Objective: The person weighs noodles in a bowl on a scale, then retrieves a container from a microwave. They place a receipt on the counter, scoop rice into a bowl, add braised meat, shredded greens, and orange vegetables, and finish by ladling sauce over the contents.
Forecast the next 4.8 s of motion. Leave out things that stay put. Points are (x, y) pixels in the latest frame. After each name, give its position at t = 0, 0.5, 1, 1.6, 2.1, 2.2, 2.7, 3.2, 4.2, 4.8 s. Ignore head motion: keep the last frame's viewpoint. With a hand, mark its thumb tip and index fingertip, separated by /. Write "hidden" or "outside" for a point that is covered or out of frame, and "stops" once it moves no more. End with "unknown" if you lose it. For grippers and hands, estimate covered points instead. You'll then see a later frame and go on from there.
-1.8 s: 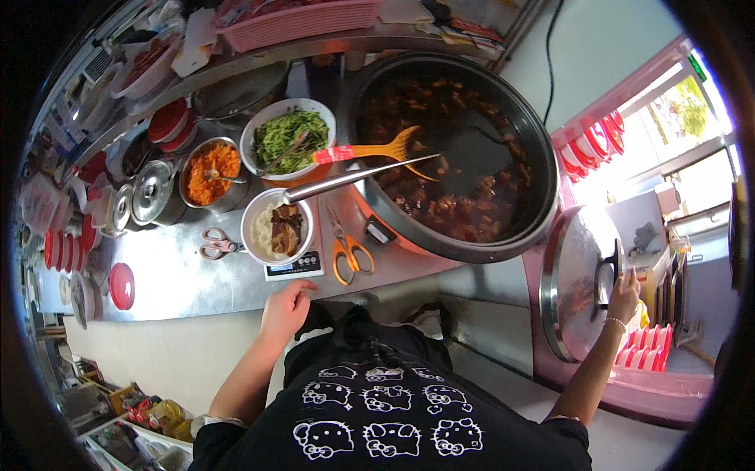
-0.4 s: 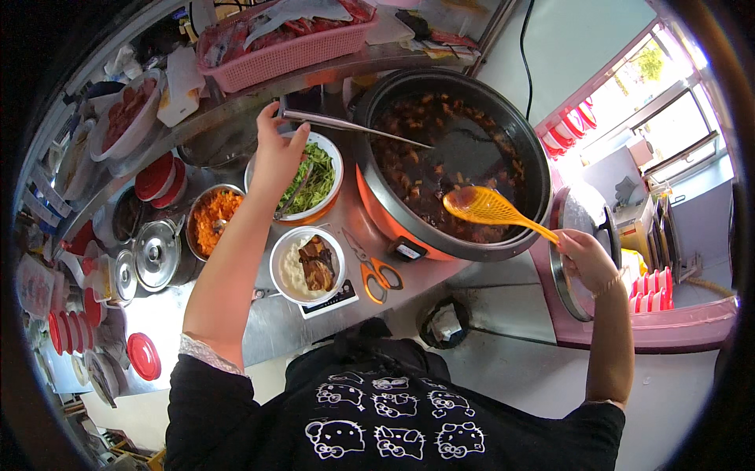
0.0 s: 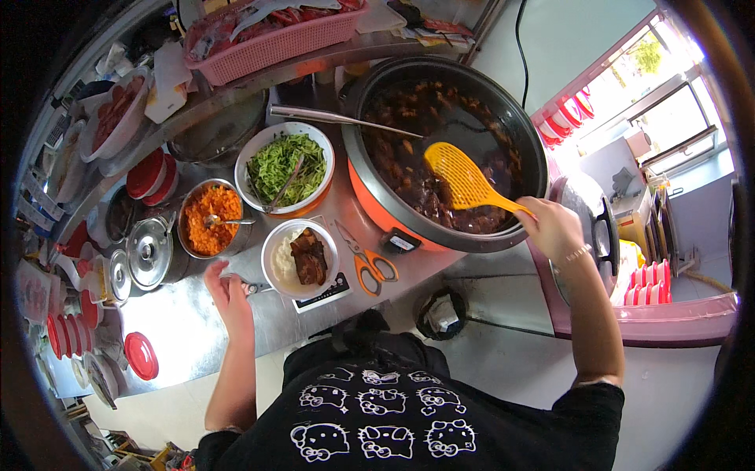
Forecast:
yellow slotted spoon: (472, 185) (448, 194) (474, 192) (497, 182) (455, 183) (447, 178) (468, 193) (472, 196) (481, 194) (435, 217)
scoop of braised meat chunks: hidden hidden hidden hidden hidden hidden (431, 186) (439, 178) (444, 180) (384, 200)
left hand: (235, 275)/(221, 259) (265, 291)/(267, 279) (271, 298)/(268, 286) (269, 305)/(269, 293) (272, 308)/(273, 299) (273, 308)/(275, 298) (272, 301)/(275, 294) (272, 302)/(276, 296) (272, 298)/(279, 297) (268, 294)/(276, 295)
right hand: (522, 213)/(522, 208) (485, 214)/(485, 213) (523, 215)/(521, 216) (541, 204)/(538, 204) (498, 202)/(498, 212) (496, 201)/(499, 212) (524, 223)/(514, 234) (519, 240)/(506, 247) (522, 245)/(510, 251) (483, 282)/(470, 285)

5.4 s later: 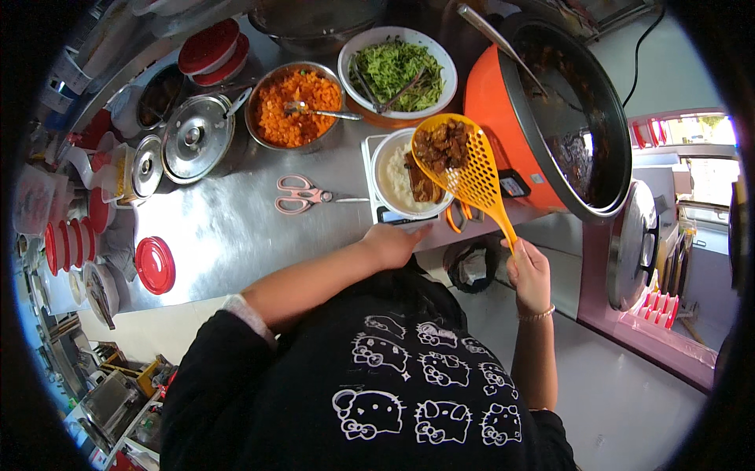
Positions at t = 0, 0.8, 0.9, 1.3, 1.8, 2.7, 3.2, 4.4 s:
yellow slotted spoon: (474, 174) (487, 178) (485, 178) (484, 180) (483, 179) (480, 176) (476, 171) (452, 179)
pink-handled scissors: (310, 195) (310, 195) (310, 195) (310, 195) (301, 196) (285, 201) stops
scoop of braised meat chunks: (442, 145) (455, 149) (454, 150) (453, 153) (449, 150) (442, 148) (436, 147) (411, 152)
left hand: (406, 249)/(425, 227) (371, 151)/(376, 135) (372, 151)/(377, 137) (364, 151)/(373, 139) (334, 205)/(343, 186) (428, 238)/(432, 225) (414, 255)/(418, 248) (369, 248)/(374, 245)
right hand: (519, 242)/(502, 246) (532, 242)/(515, 244) (532, 243)/(515, 245) (532, 241)/(515, 244) (530, 238)/(513, 242) (532, 231)/(516, 236) (528, 223)/(517, 232) (497, 237)/(495, 237)

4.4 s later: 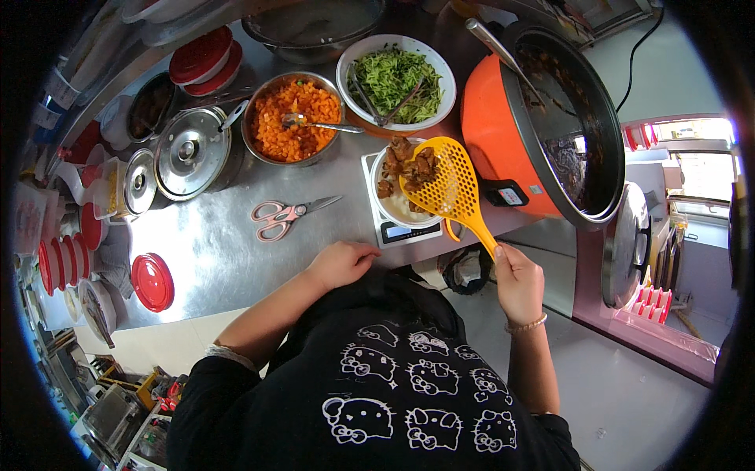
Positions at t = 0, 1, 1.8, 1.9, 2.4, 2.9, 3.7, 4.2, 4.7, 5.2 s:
yellow slotted spoon: (454, 192) (468, 178) (472, 178) (473, 179) (478, 177) (482, 189) (483, 185) (487, 178) (484, 182) (484, 186)
left hand: (371, 260)/(375, 256) (363, 252)/(368, 248) (382, 162)/(384, 138) (385, 159)/(387, 137) (382, 161)/(390, 144) (384, 174)/(391, 164) (400, 174)/(412, 156) (416, 171)/(429, 154) (407, 182)/(417, 171) (406, 172)/(414, 157)
right hand: (499, 248)/(497, 248) (513, 240)/(514, 234) (520, 238)/(519, 236) (520, 241)/(518, 238) (524, 240)/(522, 237) (530, 251)/(528, 248) (528, 247)/(525, 244) (530, 242)/(527, 239) (526, 245)/(522, 241) (524, 246)/(521, 242)

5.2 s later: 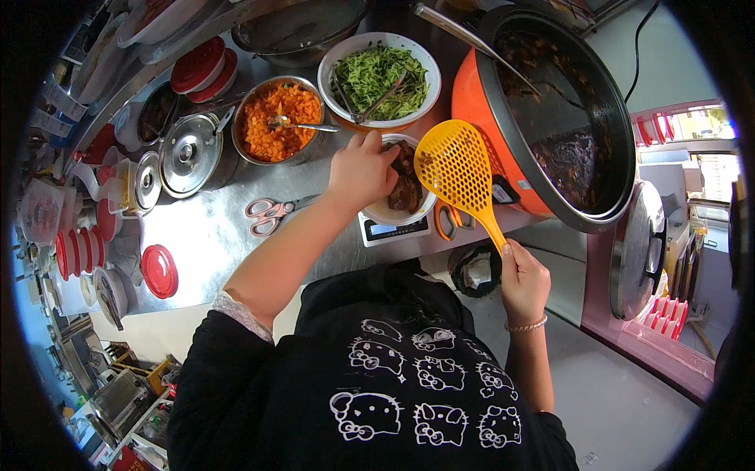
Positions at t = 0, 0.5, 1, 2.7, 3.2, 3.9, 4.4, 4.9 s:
yellow slotted spoon: (465, 181) (467, 183) (470, 178) (481, 168) (607, 151) (607, 163) (601, 164) (597, 165)
left hand: (386, 168)/(395, 154) (392, 157)/(391, 152) (356, 200)/(356, 187) (346, 200)/(340, 192) (370, 195)/(367, 184) (370, 196)/(373, 184) (371, 196)/(372, 186) (479, 133)/(473, 113)
right hand: (508, 247)/(507, 243) (510, 249)/(508, 247) (513, 245)/(511, 240) (540, 253)/(528, 246) (627, 230)/(618, 223) (624, 238)/(617, 229) (620, 238)/(612, 229) (616, 238)/(610, 229)

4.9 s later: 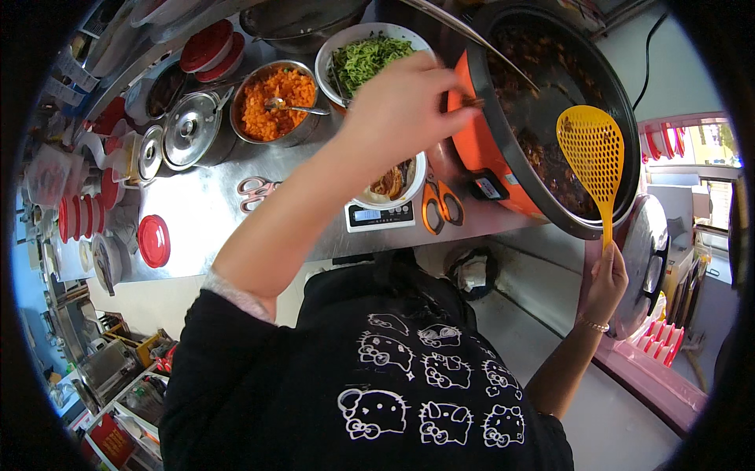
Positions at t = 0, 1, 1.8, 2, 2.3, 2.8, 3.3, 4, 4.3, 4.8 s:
yellow slotted spoon: (596, 168) (586, 155) (589, 165) (587, 167) (584, 164) (599, 171) (561, 160) (555, 165) stops
small piece of braised meat: hidden hidden hidden (367, 157) (466, 102) hidden hidden hidden hidden hidden
left hand: (459, 118)/(455, 98) (344, 172)/(345, 162) (360, 166)/(366, 161) (361, 160)/(364, 152) (452, 115)/(451, 95) (431, 118)/(431, 100) (292, 188)/(296, 179) (252, 232)/(255, 223) (254, 255)/(256, 246) (252, 259)/(254, 250)
right hand: (612, 247)/(607, 238) (608, 234)/(602, 226) (606, 247)/(601, 238) (605, 248)/(601, 239) (602, 246)/(599, 236) (614, 248)/(617, 239) (584, 229)/(596, 208) (388, 85)/(394, 68) (365, 85)/(355, 60) (370, 61)/(366, 51)

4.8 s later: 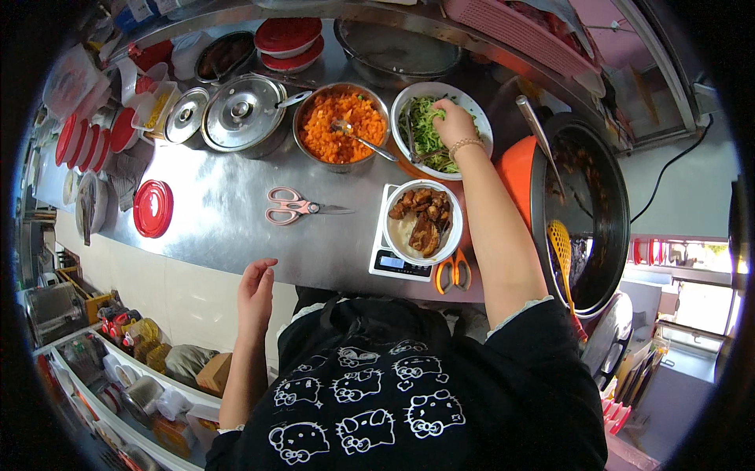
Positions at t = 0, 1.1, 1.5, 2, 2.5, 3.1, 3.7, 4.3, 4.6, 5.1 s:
white bowl of rice and meat: (421, 221) (421, 221) (421, 221) (421, 221) (421, 221) (421, 221) (421, 221) (421, 221) (423, 226) (329, 221)
scoop of braised meat chunks: (419, 203) (419, 203) (419, 203) (419, 203) (419, 203) (419, 203) (419, 203) (419, 203) (386, 202) (326, 203)
handful of shredded greens: (434, 115) (445, 228) (446, 229) (441, 229) (406, 228) (406, 228) (411, 230) (410, 231) (411, 238) (320, 237)
left hand: (270, 271)/(275, 264) (273, 232)/(283, 229) (272, 236)/(281, 233) (274, 235)/(282, 232) (274, 236)/(283, 231) (346, 260)/(360, 249) (386, 259)/(403, 247) (391, 242)/(388, 225) (394, 231)/(385, 226) (297, 238)/(298, 240)
right hand: (436, 121)/(435, 110) (443, 232)/(447, 219) (445, 231)/(448, 218) (440, 232)/(443, 219) (428, 238)/(430, 217) (414, 246)/(406, 231) (436, 237)/(436, 226) (437, 208)/(436, 195) (387, 158)/(391, 150) (384, 151)/(389, 148)

